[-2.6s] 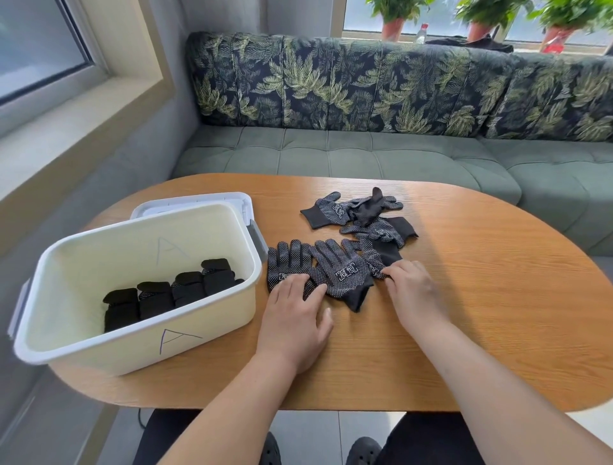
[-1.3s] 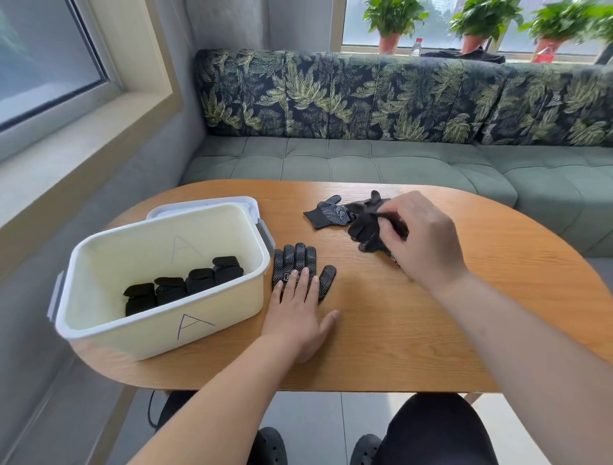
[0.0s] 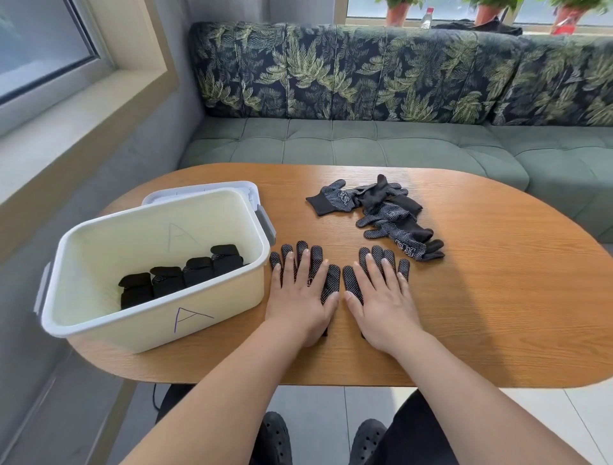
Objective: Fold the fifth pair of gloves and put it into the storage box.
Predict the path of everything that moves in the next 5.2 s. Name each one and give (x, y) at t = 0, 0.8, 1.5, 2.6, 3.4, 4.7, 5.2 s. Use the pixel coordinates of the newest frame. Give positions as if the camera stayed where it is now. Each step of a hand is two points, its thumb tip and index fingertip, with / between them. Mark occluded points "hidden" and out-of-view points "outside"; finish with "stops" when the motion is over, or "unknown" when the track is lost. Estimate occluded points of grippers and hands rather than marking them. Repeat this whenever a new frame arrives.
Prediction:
black dotted work glove: (302, 278) (302, 278) (299, 304) (342, 329) (398, 325) (371, 261) (335, 276)
black dotted work glove: (376, 281) (340, 288) stops
left hand: (336, 288)/(324, 256) (334, 318)/(330, 287) (328, 326)/(325, 313) (382, 310)/(375, 306) (360, 326)/(351, 286) (330, 336)/(331, 320) (330, 334)/(333, 316)
right hand: (348, 288)/(358, 258) (359, 312)/(354, 291) (359, 325)/(356, 311) (381, 310)/(375, 303) (455, 294)/(433, 310) (397, 212)/(392, 201) (341, 306)/(334, 299)

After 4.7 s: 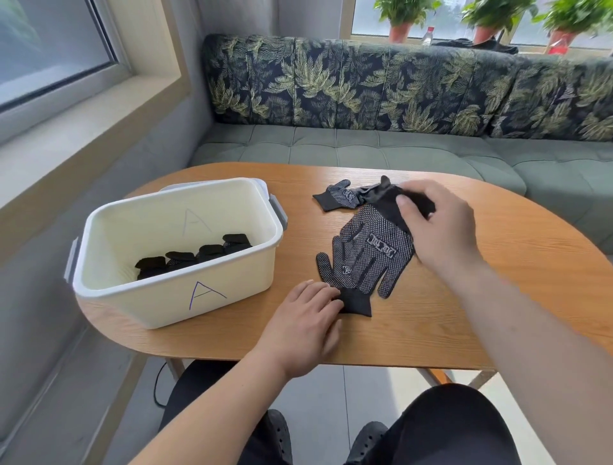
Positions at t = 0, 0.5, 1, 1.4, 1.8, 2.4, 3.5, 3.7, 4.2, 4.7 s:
black dotted work glove: (379, 240) (344, 260) (343, 246) (350, 264) (349, 265) stops
left hand: (337, 319)/(338, 305) (337, 317)/(339, 301) (337, 318)/(338, 305) (337, 319)/(339, 305) (336, 320)/(335, 310) (335, 321)/(334, 312) (338, 321)/(336, 307) (337, 321)/(336, 297) (337, 312)/(331, 280) (342, 306)/(322, 266)
right hand: (403, 198)/(398, 189) (347, 293)/(340, 286) (379, 253)/(366, 247) (359, 293)/(352, 288) (353, 296)/(347, 289) (363, 303)/(354, 305) (329, 257)/(339, 237) (326, 256)/(337, 233) (331, 265)/(338, 238) (361, 295)/(365, 269)

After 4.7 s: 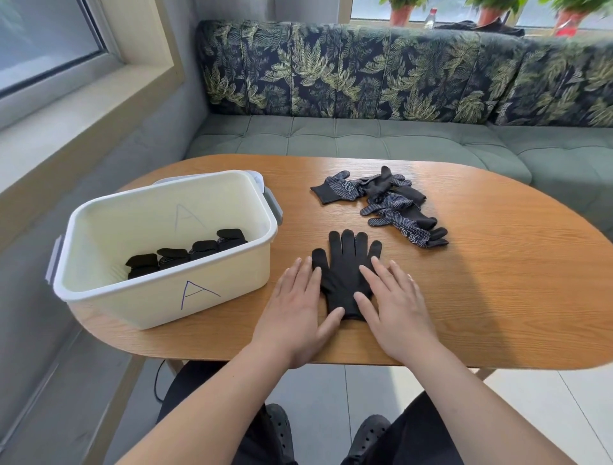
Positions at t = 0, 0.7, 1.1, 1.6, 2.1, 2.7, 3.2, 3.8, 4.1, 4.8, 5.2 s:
left hand: (341, 303)/(319, 262) (332, 307)/(328, 302) (329, 313)/(331, 301) (332, 304)/(333, 297) (330, 299)/(330, 291) (334, 307)/(330, 290) (329, 303)/(331, 292) (326, 298)/(324, 281) (332, 303)/(335, 278) (345, 310)/(338, 276) (340, 311)/(336, 283)
right hand: (361, 291)/(364, 263) (352, 315)/(356, 303) (360, 305)/(363, 302) (361, 310)/(362, 298) (364, 308)/(361, 301) (362, 314)/(358, 297) (363, 311)/(359, 292) (374, 295)/(368, 275) (376, 291)/(369, 272) (366, 300)/(361, 282) (365, 314)/(359, 288)

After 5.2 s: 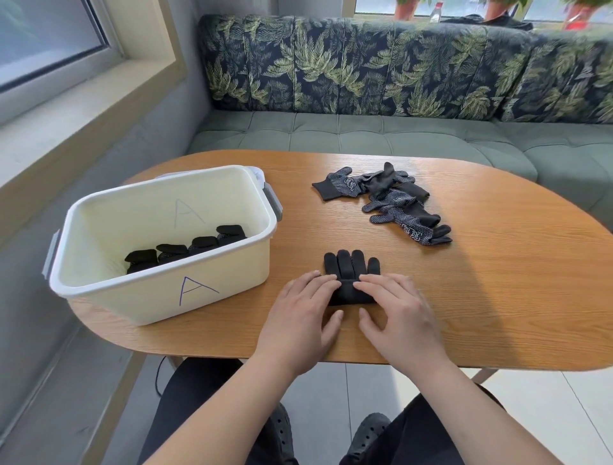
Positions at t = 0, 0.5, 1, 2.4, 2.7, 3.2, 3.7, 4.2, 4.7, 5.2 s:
black dotted work glove: (351, 283) (352, 288) (350, 296) (347, 280) (347, 280) (342, 279) (351, 291) (356, 285) (364, 248) (299, 185)
black dotted work glove: (351, 285) (352, 290) (350, 296) (347, 280) (347, 280) (342, 279) (351, 291) (356, 285) (364, 248) (299, 185)
left hand: (340, 309)/(337, 281) (351, 315)/(349, 276) (335, 299)/(336, 275) (353, 317)/(341, 269) (352, 315)/(340, 267) (333, 291)/(316, 255) (329, 290)/(325, 285) (358, 283)/(343, 277) (355, 246)/(343, 241) (292, 187)/(279, 185)
right hand: (366, 312)/(360, 286) (366, 314)/(358, 291) (371, 299)/(369, 278) (363, 302)/(356, 274) (363, 303)/(356, 274) (367, 291)/(360, 273) (368, 296)/(364, 282) (369, 298)/(368, 283) (391, 236)/(368, 245) (314, 184)/(317, 176)

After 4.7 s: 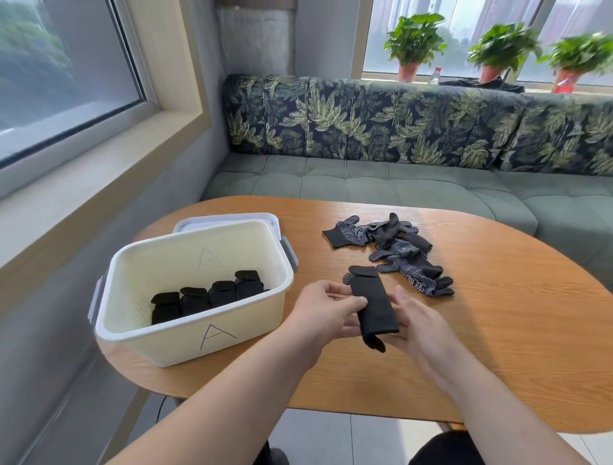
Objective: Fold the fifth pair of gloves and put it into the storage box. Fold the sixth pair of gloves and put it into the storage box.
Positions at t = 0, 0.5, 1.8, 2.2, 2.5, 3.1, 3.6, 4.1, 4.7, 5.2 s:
black dotted work glove: (372, 305) (319, 251) (161, 304) (157, 311) (158, 316) (166, 305) stops
black dotted work glove: (372, 305) (319, 251) (161, 304) (157, 311) (158, 316) (166, 305) stops
left hand: (363, 301)/(352, 294) (309, 247)/(297, 244) (120, 253)/(155, 239) (119, 254)/(151, 240) (120, 256)/(152, 240) (155, 257)/(169, 231) (262, 242)/(261, 208) (352, 270)/(350, 233) (368, 306)/(361, 271) (355, 310)/(344, 280)
right hand: (395, 292)/(375, 297) (328, 245)/(330, 236) (177, 297)/(176, 289) (171, 314)/(170, 303) (172, 310)/(163, 303) (206, 274)/(187, 283) (287, 239)/(275, 236) (359, 273)/(350, 264) (383, 291)/(391, 269) (393, 292)/(405, 283)

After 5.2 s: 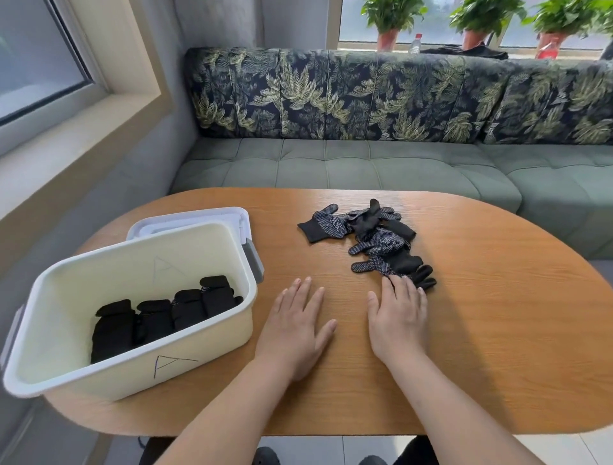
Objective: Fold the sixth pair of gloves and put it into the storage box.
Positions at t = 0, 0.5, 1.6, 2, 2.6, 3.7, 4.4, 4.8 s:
black dotted work glove: (397, 268) (362, 285) (328, 261) (309, 275) (296, 275) (293, 279) (297, 309) (297, 307)
black dotted work glove: (326, 225) (326, 225) (326, 225) (326, 225) (326, 225) (341, 266) (366, 325) (372, 311)
left hand: (334, 316)/(321, 281) (331, 316)/(320, 283) (327, 309)/(302, 270) (324, 312)/(318, 290) (321, 314)/(314, 293) (319, 315)/(310, 306) (319, 344)/(314, 334) (334, 334)/(324, 302)
right hand: (375, 291)/(388, 279) (368, 295)/(373, 277) (357, 268)/(357, 263) (332, 302)/(332, 301) (333, 267)/(336, 253) (354, 301)/(352, 295) (367, 340)/(372, 344) (355, 324)/(356, 303)

